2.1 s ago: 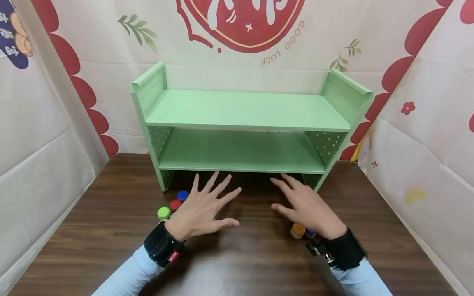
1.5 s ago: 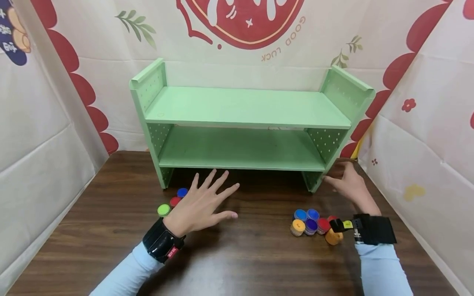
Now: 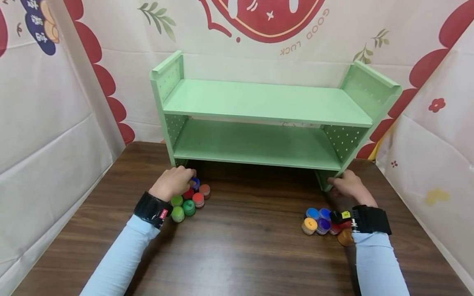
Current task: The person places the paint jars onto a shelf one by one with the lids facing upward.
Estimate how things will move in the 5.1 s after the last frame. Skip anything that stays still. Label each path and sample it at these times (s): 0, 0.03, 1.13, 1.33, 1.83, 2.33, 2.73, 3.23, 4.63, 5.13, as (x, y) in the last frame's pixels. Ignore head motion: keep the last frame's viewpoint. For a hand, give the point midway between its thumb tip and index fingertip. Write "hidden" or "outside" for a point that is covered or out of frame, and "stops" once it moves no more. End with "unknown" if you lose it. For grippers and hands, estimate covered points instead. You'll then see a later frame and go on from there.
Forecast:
blue-lidded paint jar: (195, 184) (195, 184) (197, 174) (200, 165) (188, 114) (182, 100) (181, 98) stops
left hand: (201, 183) (200, 183) (203, 170) (205, 161) (194, 111) (186, 96) (189, 98) (187, 97) (214, 181) (211, 193)

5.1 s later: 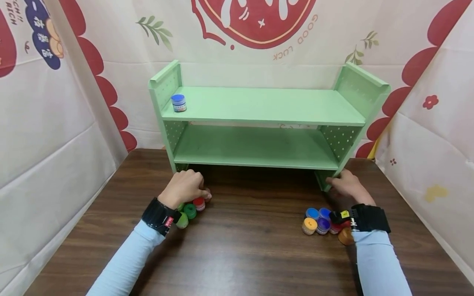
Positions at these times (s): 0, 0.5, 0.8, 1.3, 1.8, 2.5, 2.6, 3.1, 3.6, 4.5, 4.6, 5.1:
brown-lidded paint jar: (207, 195) (207, 193) (207, 193) (208, 192) (209, 191) (208, 189) (208, 188) (208, 159) (198, 108) (198, 104) stops
left hand: (210, 195) (212, 193) (211, 192) (218, 193) (218, 191) (218, 185) (218, 185) (216, 157) (206, 105) (206, 98) stops

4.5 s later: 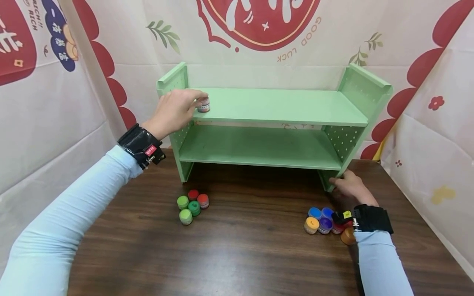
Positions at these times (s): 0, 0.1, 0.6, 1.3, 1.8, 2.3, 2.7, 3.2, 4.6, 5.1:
orange-red-lidded paint jar: (203, 201) (203, 201) (203, 201) (203, 201) (204, 200) (206, 200) (207, 200) (209, 200) (214, 185) (216, 144)
left hand: (211, 99) (211, 100) (208, 101) (214, 174) (211, 198) (214, 197) (215, 198) (215, 198) (220, 184) (223, 144)

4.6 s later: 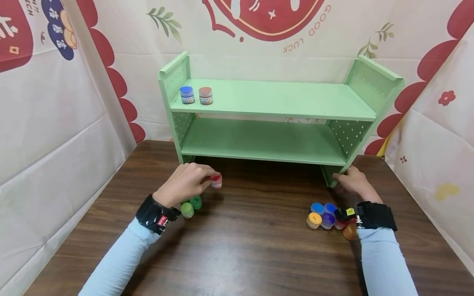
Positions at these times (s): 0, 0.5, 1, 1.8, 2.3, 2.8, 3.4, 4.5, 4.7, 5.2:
orange-red-lidded paint jar: (216, 180) (219, 138) (225, 102) (226, 97) stops
dark red-lidded paint jar: (196, 190) (196, 190) (196, 190) (196, 190) (196, 190) (196, 190) (196, 190) (205, 189) stops
left hand: (223, 179) (227, 138) (233, 99) (236, 94) (235, 94) (223, 108) (215, 155) (214, 182) (214, 181) (215, 187)

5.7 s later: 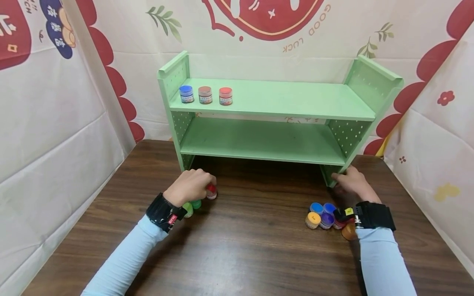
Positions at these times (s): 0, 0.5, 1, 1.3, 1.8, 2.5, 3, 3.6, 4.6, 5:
dark red-lidded paint jar: (211, 192) (212, 192) (213, 191) (214, 190) (228, 168) (249, 101) (249, 98) stops
left hand: (220, 191) (218, 191) (218, 190) (220, 188) (236, 166) (260, 100) (261, 98) (258, 95) (233, 127) (209, 175)

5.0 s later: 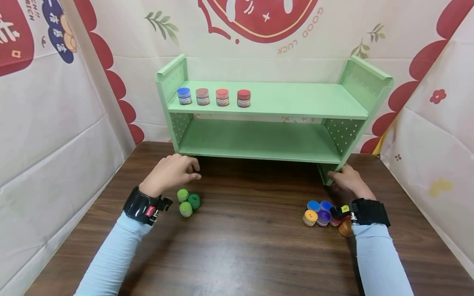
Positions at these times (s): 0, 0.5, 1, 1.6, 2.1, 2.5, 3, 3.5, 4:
light green-lidded paint jar: (183, 196) (182, 195) (186, 192) (198, 186) (200, 187) (200, 185) (199, 183) (210, 173) (241, 131)
left hand: (207, 174) (189, 190) (194, 190) (207, 184) (210, 185) (209, 182) (207, 180) (220, 171) (249, 130)

